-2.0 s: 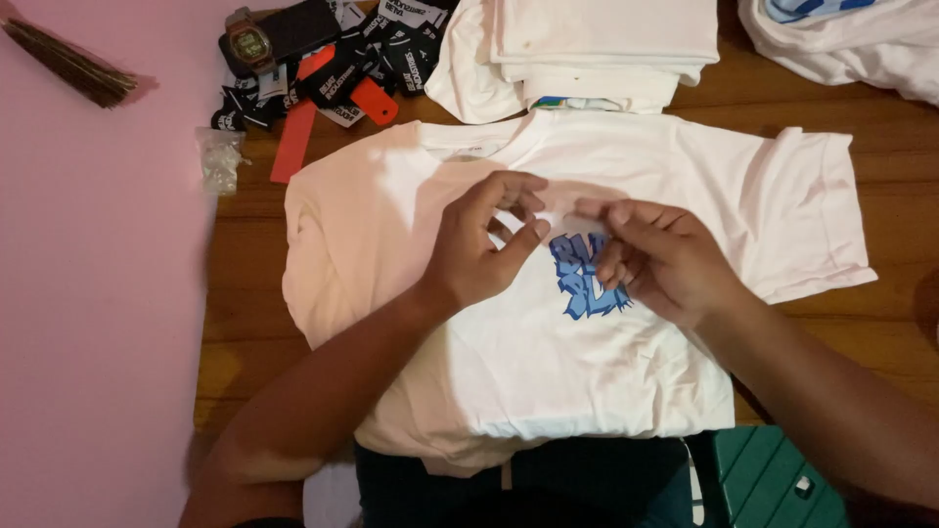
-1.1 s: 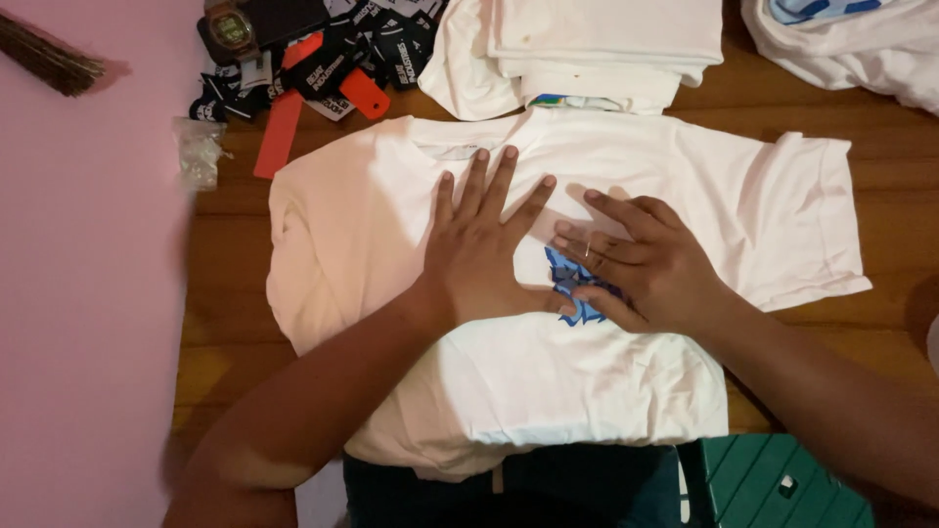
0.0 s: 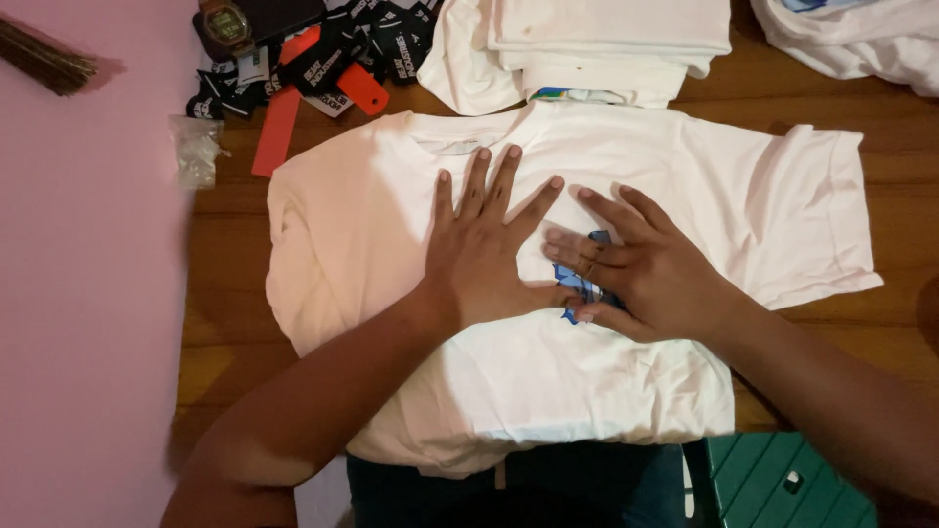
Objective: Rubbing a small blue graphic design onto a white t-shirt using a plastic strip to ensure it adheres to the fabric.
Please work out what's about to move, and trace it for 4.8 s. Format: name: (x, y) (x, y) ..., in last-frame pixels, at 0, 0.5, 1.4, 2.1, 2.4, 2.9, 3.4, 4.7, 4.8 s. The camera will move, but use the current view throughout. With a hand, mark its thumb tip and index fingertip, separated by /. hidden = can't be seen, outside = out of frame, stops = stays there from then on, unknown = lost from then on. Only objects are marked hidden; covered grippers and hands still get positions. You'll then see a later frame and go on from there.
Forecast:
clear plastic tape strip: (566, 243) (610, 199) (620, 201) (585, 240) (627, 205) (617, 220) (611, 233) (578, 265) (578, 266)
left hand: (579, 289)/(560, 178) (581, 288)/(559, 177) (584, 277)/(568, 172) (581, 276)/(575, 178) (585, 278)/(576, 179) (596, 293)/(565, 186) (595, 308)/(579, 195) (588, 321)/(572, 192) (586, 333)/(569, 204)
right hand: (575, 321)/(550, 249) (660, 249)/(598, 201) (675, 258)/(613, 211) (602, 324)/(572, 248) (667, 269)/(610, 226) (664, 259)/(606, 215) (627, 305)/(597, 238) (607, 344)/(561, 275) (605, 345)/(562, 275)

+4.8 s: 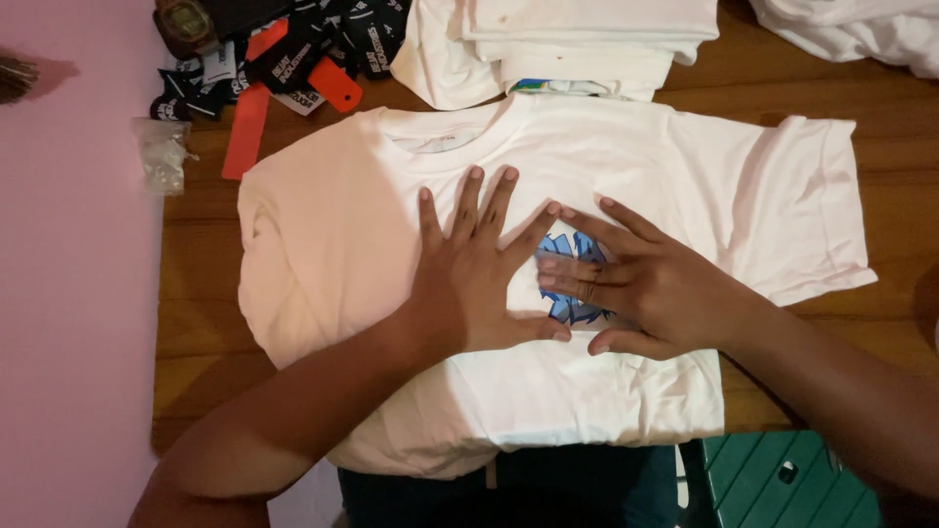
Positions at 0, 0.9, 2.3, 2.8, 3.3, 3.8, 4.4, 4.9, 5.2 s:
clear plastic tape strip: (559, 270) (562, 271) (565, 299) (604, 216) (636, 195) (609, 210) (613, 195) (597, 217) (568, 263)
left hand: (572, 337)/(552, 202) (571, 347)/(552, 202) (577, 363)/(550, 217) (572, 333)/(568, 274) (563, 381)/(558, 314) (595, 342)/(567, 231) (569, 282)/(567, 259) (574, 355)/(538, 226) (575, 365)/(533, 220)
right hand: (588, 352)/(543, 279) (621, 333)/(561, 286) (626, 366)/(559, 312) (631, 325)/(594, 220) (652, 337)/(627, 188) (605, 358)/(592, 210) (586, 295)/(624, 185) (613, 371)/(578, 232) (609, 382)/(567, 276)

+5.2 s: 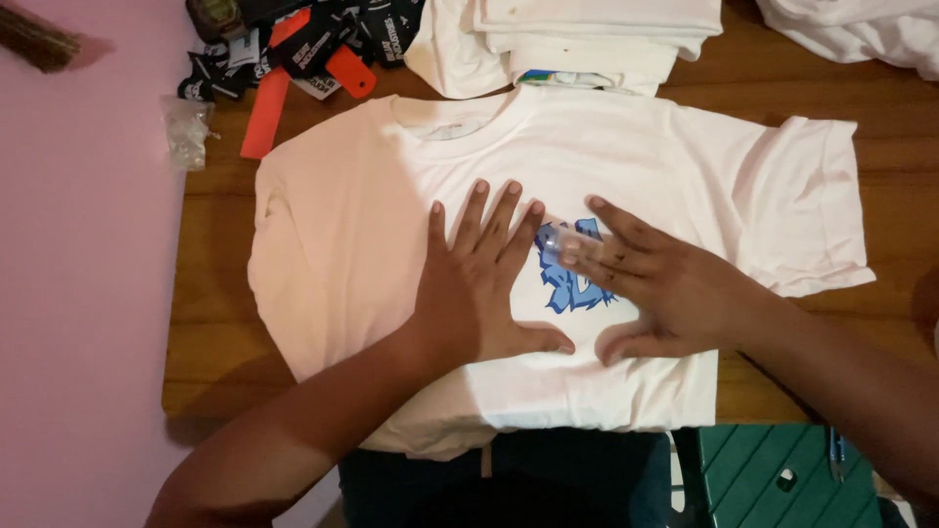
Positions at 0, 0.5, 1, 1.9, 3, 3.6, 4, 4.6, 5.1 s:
clear plastic tape strip: (566, 245) (570, 241) (568, 263) (570, 286) (630, 185) (595, 183) (575, 211) (584, 212) (589, 209)
left hand: (570, 348)/(535, 204) (569, 351)/(537, 204) (570, 352)/(538, 205) (570, 352)/(539, 204) (617, 283)/(614, 214) (619, 342)/(597, 207) (594, 347)/(554, 199) (576, 321)/(531, 205) (575, 320)/(528, 204)
right hand: (602, 363)/(564, 256) (606, 365)/(570, 249) (607, 366)/(561, 269) (605, 357)/(565, 300) (646, 346)/(620, 205) (598, 315)/(592, 186) (608, 338)/(573, 217) (596, 337)/(567, 217) (598, 338)/(583, 214)

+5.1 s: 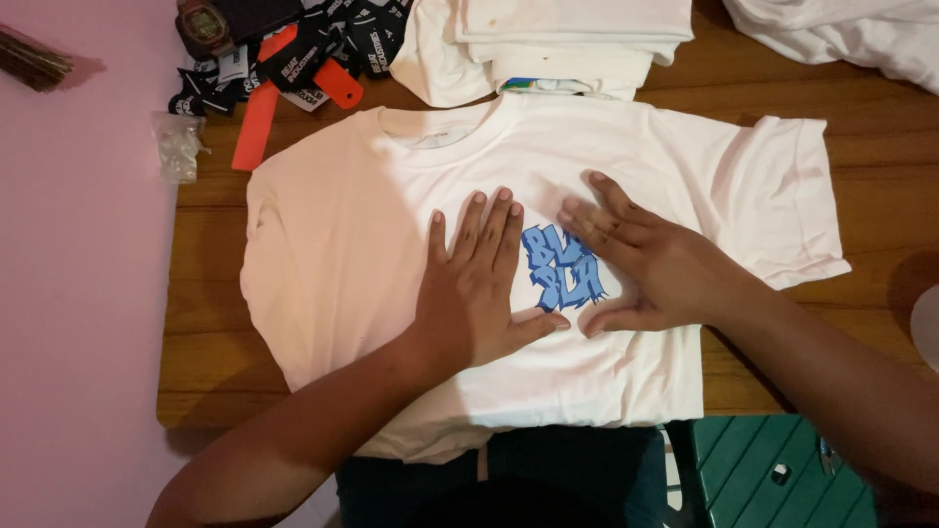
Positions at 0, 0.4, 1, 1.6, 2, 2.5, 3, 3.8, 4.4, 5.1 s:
clear plastic tape strip: (574, 211) (573, 212) (616, 177) (533, 210) (534, 227) (535, 238) (542, 255) (521, 285) (529, 262) (523, 244)
left hand: (565, 320)/(516, 208) (566, 320)/(517, 206) (562, 311)/(518, 209) (497, 219)/(495, 202) (508, 225)/(507, 210) (509, 237)/(512, 219) (495, 215)/(510, 205) (502, 290)/(524, 273) (506, 262)/(509, 263) (495, 247)/(498, 251)
right hand: (587, 336)/(568, 216) (587, 330)/(568, 220) (651, 200)/(636, 172) (556, 221)/(533, 214) (554, 238)/(529, 226) (559, 244)/(536, 230) (572, 256)/(544, 249) (548, 289)/(509, 299) (569, 277)/(537, 273) (573, 256)/(559, 230)

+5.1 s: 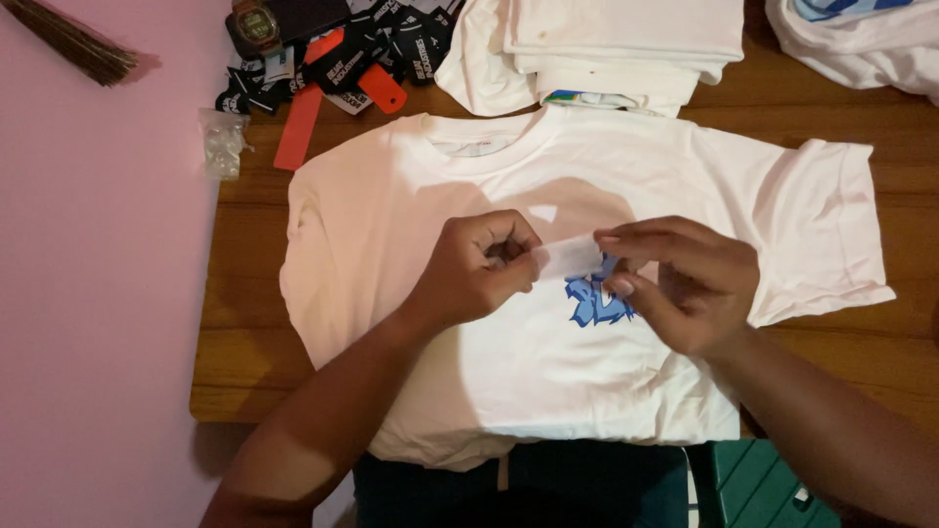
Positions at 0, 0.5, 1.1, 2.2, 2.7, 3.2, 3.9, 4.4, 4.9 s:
clear plastic tape strip: (566, 258) (565, 259) (573, 247) (575, 238) (569, 229) (562, 222) (576, 233) (574, 241) (574, 244)
left hand: (536, 260)/(539, 264) (544, 262)/(544, 262) (546, 262)/(549, 257) (553, 242)/(553, 228) (541, 237)/(544, 218) (534, 227)/(536, 211) (547, 242)/(547, 224) (550, 248)/(551, 231) (553, 256)/(537, 224)
right hand: (620, 273)/(606, 246) (601, 276)/(599, 253) (605, 262)/(604, 250) (606, 249)/(596, 248) (617, 238)/(601, 235) (651, 214)/(608, 215) (597, 265)/(605, 203) (592, 271)/(591, 221) (597, 267)/(591, 247)

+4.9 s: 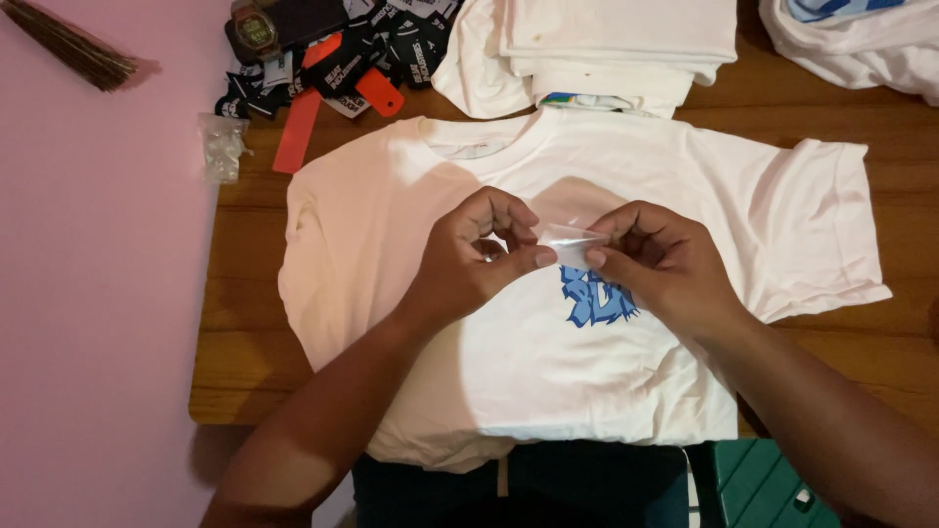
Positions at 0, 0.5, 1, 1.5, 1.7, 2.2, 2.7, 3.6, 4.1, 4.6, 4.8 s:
left hand: (550, 255)/(533, 223) (559, 261)/(552, 230) (545, 240)/(543, 223) (539, 233)/(537, 216) (541, 236)/(539, 216) (549, 245)/(546, 223) (552, 248)/(549, 227) stops
right hand: (594, 266)/(588, 246) (581, 268)/(580, 241) (583, 260)/(581, 219) (623, 237)/(595, 231) (628, 235)/(597, 232) (633, 233)/(600, 234) (618, 251)/(594, 236) (597, 262)/(582, 240) (601, 255)/(582, 233) (592, 260)/(571, 246) (592, 261)/(573, 245)

